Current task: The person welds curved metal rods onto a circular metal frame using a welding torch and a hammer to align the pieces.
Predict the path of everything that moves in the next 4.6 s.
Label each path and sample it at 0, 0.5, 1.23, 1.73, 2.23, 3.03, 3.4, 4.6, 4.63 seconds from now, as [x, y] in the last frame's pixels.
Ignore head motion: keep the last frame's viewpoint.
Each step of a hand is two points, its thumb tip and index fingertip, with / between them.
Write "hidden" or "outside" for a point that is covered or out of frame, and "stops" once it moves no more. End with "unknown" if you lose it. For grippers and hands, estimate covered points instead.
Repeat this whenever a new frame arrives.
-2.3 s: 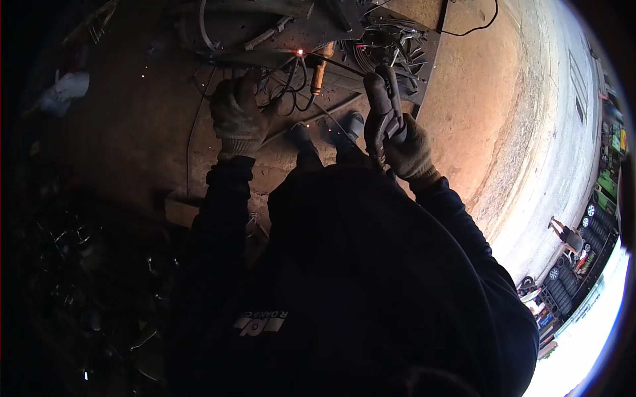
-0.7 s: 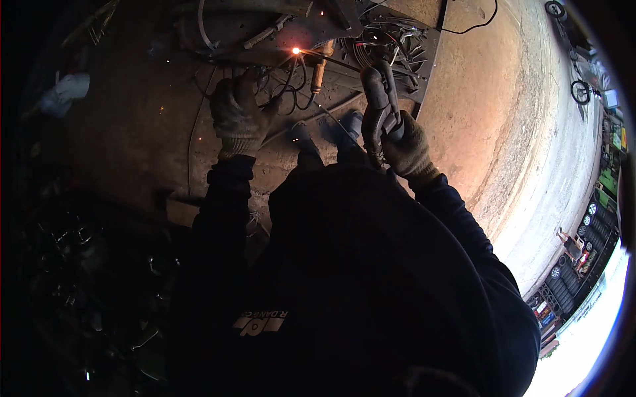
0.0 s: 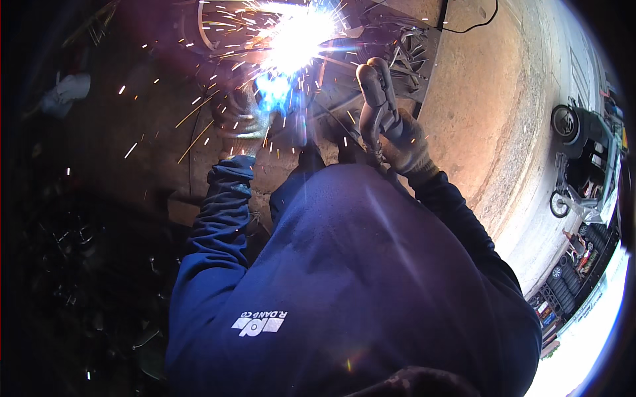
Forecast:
welding electrode holder: [379, 97] [396, 91] [411, 92] [395, 91] [365, 89] [363, 87] [362, 85] hidden hidden
left hand: [274, 103]/[253, 78] [279, 96]/[255, 69] [283, 105]/[250, 73] [282, 106]/[245, 78] [287, 106]/[250, 74] [292, 105]/[251, 75] [288, 97]/[251, 74] stops
right hand: [374, 137]/[379, 120] [380, 129]/[385, 111] [389, 128]/[394, 113] [382, 132]/[385, 115] [363, 128]/[365, 107] [363, 123]/[365, 109] [359, 123]/[359, 107] unknown

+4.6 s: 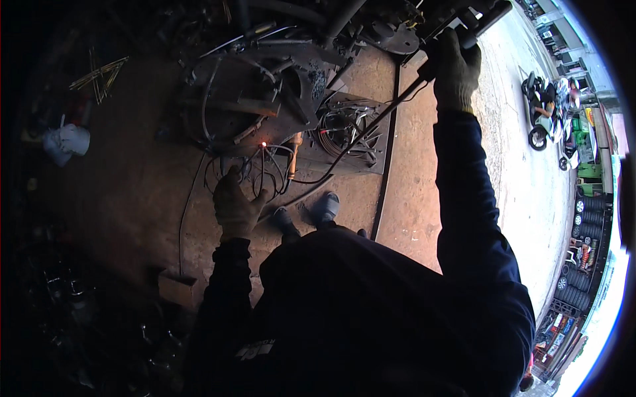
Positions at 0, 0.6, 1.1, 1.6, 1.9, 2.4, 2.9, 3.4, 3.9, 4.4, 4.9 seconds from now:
metal chipping hammer: hidden [293, 95] [293, 95] [292, 90] [295, 83] [351, 107] [357, 161] [336, 165] [326, 167] [321, 168] [319, 171]
left hand: [266, 188]/[237, 163] [266, 192]/[234, 170] [262, 190]/[235, 166] [264, 189]/[237, 165] [264, 187]/[236, 162] [262, 183]/[235, 169] [267, 187]/[239, 165] [270, 190]/[244, 166] [275, 196]/[248, 169] stops
right hand: [450, 32]/[451, 30] outside [354, 28]/[364, 27] [295, 101]/[306, 94] [296, 94]/[298, 96] [347, 136]/[340, 137] [356, 187]/[350, 187] [339, 190]/[336, 186] [331, 191]/[331, 188] [325, 192]/[329, 191] [325, 195]/[328, 192]

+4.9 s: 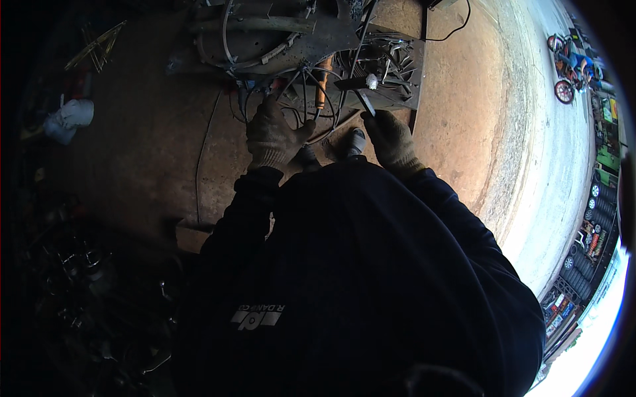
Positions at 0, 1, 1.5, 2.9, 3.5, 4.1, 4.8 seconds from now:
metal chipping hammer: [361, 93] [326, 100] [331, 103] [313, 94] [344, 76] [335, 73] [333, 76]
right hand: [366, 121]/[367, 120] [346, 124]/[350, 117] [349, 126]/[352, 114] [342, 110]/[342, 102] [347, 103]/[343, 94] [345, 93]/[339, 101] [344, 99]/[343, 100]

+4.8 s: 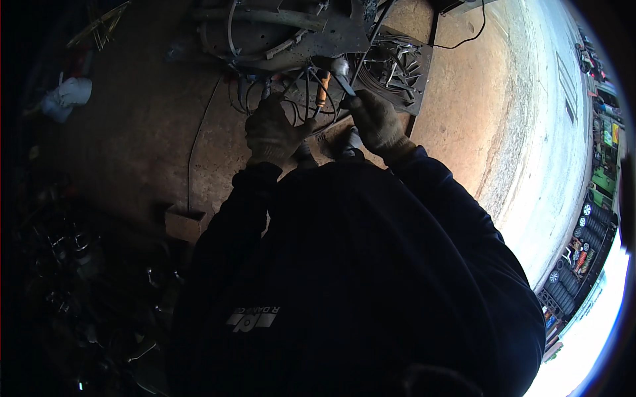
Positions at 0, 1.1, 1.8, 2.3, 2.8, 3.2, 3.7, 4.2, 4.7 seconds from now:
curved metal rod frame: [294, 91] [296, 100] [294, 90] [296, 90] [294, 91] [295, 90] [281, 87] [271, 69] [231, 49]
metal chipping hammer: [340, 78] [395, 84] [376, 81] [339, 76] [349, 82] [338, 73] [397, 50] [336, 14] [339, 24]
left hand: [311, 122]/[279, 93] [314, 129]/[277, 96] [303, 120]/[278, 82] [304, 126]/[277, 84] [302, 124]/[278, 84] [302, 121]/[274, 79] [300, 127]/[253, 82] [269, 114]/[205, 77] [189, 100]/[194, 92]
right hand: [348, 103]/[347, 103] [392, 108]/[378, 113] [380, 108]/[367, 111] [353, 104]/[348, 106] [355, 103]/[348, 107] [351, 101]/[348, 104] [396, 79]/[389, 80] [338, 5]/[337, 4] [348, 30]/[357, 23]

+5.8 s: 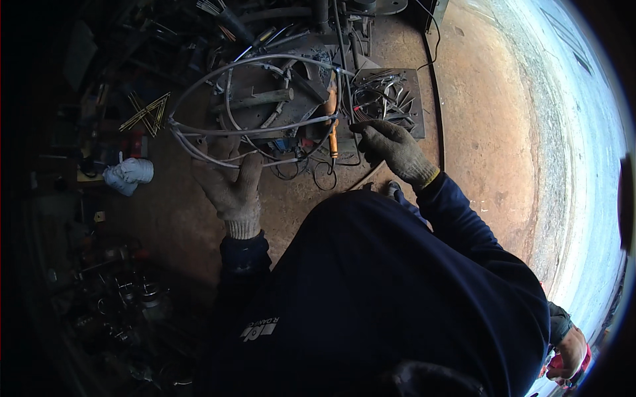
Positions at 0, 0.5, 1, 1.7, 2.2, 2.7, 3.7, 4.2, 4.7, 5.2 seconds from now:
curved metal rod frame: [258, 109] [313, 104] [325, 73] [306, 86] [312, 78] [323, 102] [297, 132] [294, 138] [303, 130] [352, 95]
left hand: [257, 155]/[209, 135] [314, 145]/[253, 113] [320, 102]/[306, 100] [313, 115]/[330, 119] [373, 140]/[307, 95] [338, 119]/[297, 100] [325, 129]/[357, 88] [324, 134]/[367, 94] [328, 119]/[377, 91] [332, 105]/[332, 99]
right hand: [366, 131]/[355, 130] [406, 130]/[388, 130] [423, 127]/[407, 118] [381, 107]/[374, 105] [365, 116]/[354, 107] [451, 31]/[435, 23] [455, 97]/[445, 93] [438, 102]/[431, 99] [435, 106]/[429, 104] [430, 110]/[425, 110]

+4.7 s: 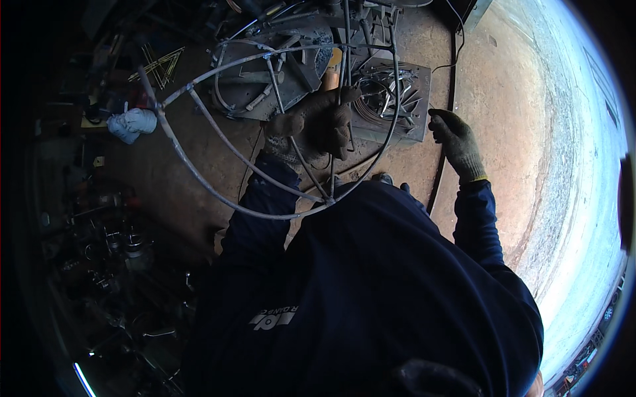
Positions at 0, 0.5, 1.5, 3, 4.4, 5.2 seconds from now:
curved metal rod frame: [281, 119] [342, 89] [299, 92] [258, 72] [266, 64] [266, 64]
left hand: [292, 121]/[361, 93] [306, 103]/[316, 92] [266, 120]/[253, 101] [245, 53]/[249, 22] [232, 43]/[234, 34] [239, 55]/[235, 39]
right hand: [434, 117]/[430, 113] [428, 119]/[425, 117] [421, 129]/[420, 125] [349, 192]/[356, 197] [317, 228]/[315, 233] [306, 233]/[305, 237]

